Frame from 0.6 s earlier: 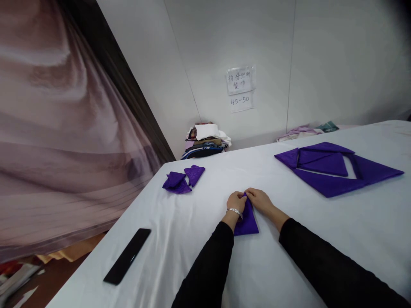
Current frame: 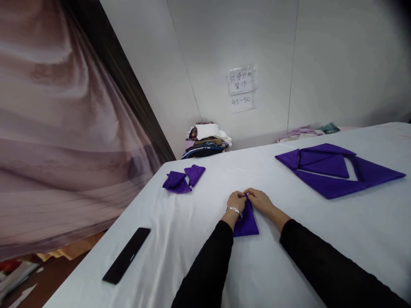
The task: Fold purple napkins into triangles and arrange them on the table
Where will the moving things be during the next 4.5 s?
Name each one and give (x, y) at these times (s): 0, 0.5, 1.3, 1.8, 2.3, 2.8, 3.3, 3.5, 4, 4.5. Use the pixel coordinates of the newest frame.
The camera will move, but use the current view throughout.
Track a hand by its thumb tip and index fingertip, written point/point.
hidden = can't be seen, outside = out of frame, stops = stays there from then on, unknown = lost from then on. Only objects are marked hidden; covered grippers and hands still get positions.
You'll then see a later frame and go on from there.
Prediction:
left hand: (245, 199)/(245, 196) (243, 200)/(245, 197) (249, 223)/(244, 212) (250, 226)/(242, 213) (215, 243)/(216, 236) (220, 236)/(220, 237) (219, 233)/(222, 238) (220, 232)/(222, 237) (219, 235)/(224, 221) (245, 232)/(237, 212)

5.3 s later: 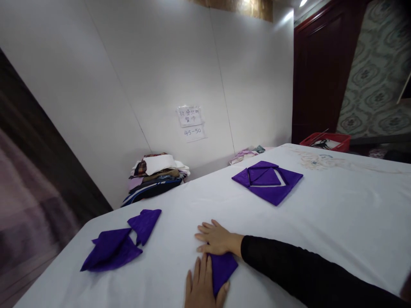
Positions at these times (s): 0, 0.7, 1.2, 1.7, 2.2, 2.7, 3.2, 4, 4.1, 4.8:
purple triangular folded napkin: (221, 267) (222, 272) (218, 266) (218, 267) (217, 267) (212, 269) (219, 265) (221, 263) (219, 263) (217, 261)
left hand: (223, 282)/(209, 259) (223, 281)/(208, 260) (221, 292)/(205, 266) unknown
right hand: (198, 252)/(195, 235) (194, 262)/(190, 243) (197, 250)/(195, 235) unknown

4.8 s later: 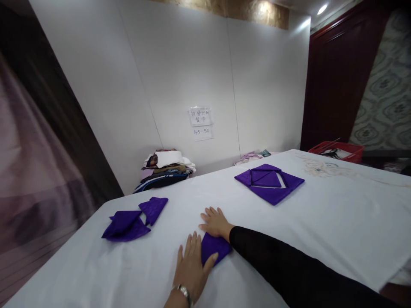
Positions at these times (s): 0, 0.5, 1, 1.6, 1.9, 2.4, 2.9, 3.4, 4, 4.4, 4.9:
purple triangular folded napkin: (213, 246) (218, 244) (217, 242) (219, 248) (217, 245) (219, 247) (219, 242) (218, 254) (208, 258) (217, 253) (209, 258)
left hand: (213, 257)/(199, 239) (222, 248)/(207, 234) (222, 248)/(207, 234) (222, 248)/(209, 233) (223, 248)/(208, 233) (223, 248)/(209, 232) (224, 249)/(209, 233) (223, 257)/(206, 240) (204, 292)/(186, 270) (226, 260)/(207, 243) (202, 305)/(185, 279)
right hand: (200, 226)/(201, 215) (199, 219)/(202, 209) (199, 214)/(202, 204) (197, 234)/(196, 224) (199, 222)/(198, 214) (199, 233)/(196, 227) (203, 220)/(202, 212) (200, 235)/(199, 226) stops

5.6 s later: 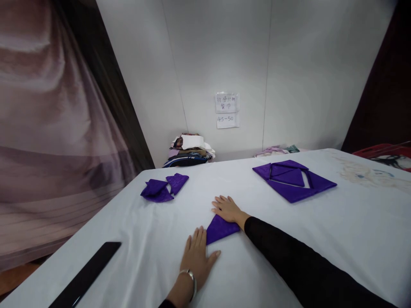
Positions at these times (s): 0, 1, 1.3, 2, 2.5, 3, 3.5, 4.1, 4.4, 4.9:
purple triangular folded napkin: (219, 229) (219, 228) (217, 228) (221, 228) (220, 228) (220, 229) (225, 227) (225, 223) stops
left hand: (217, 251)/(205, 231) (215, 255)/(205, 234) (207, 242)/(202, 231) (222, 246)/(210, 227) (212, 233)/(204, 220) (215, 247)/(205, 227) (227, 234)/(216, 217) stops
right hand: (212, 210)/(211, 203) (212, 210)/(211, 204) (212, 210)/(211, 203) (212, 210)/(211, 203) (212, 210)/(211, 204) (212, 208)/(211, 203) (213, 209)/(211, 203) (221, 196)/(221, 190) (234, 198)/(233, 193) (237, 227)/(234, 214)

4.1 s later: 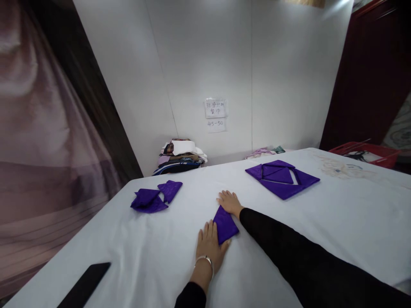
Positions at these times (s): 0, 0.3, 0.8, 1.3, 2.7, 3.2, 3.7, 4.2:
purple triangular folded napkin: (224, 227) (225, 224) (225, 225) (224, 223) (252, 192) (251, 184) stops
left hand: (228, 239)/(215, 223) (228, 239)/(215, 223) (229, 239)/(216, 224) (226, 239)/(215, 222) (210, 231)/(203, 220) stops
right hand: (218, 200)/(217, 194) (231, 200)/(230, 196) (236, 230)/(232, 217) (234, 226)/(229, 213) (255, 191)/(257, 192) (256, 183)/(257, 181) (254, 186)/(253, 181) (257, 190)/(251, 185)

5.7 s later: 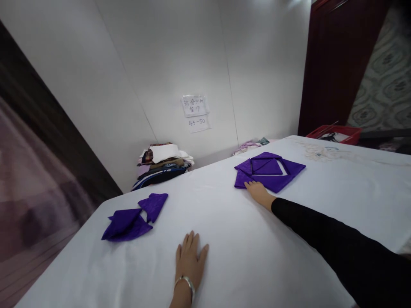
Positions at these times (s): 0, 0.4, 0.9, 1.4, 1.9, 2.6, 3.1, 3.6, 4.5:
right hand: (252, 189)/(246, 184) (253, 189)/(247, 184) (255, 190)/(249, 185) (254, 191)/(247, 184) (256, 190)/(250, 185) (247, 203)/(244, 194) (244, 211)/(239, 204) outside/(200, 303) (206, 305)/(192, 300)

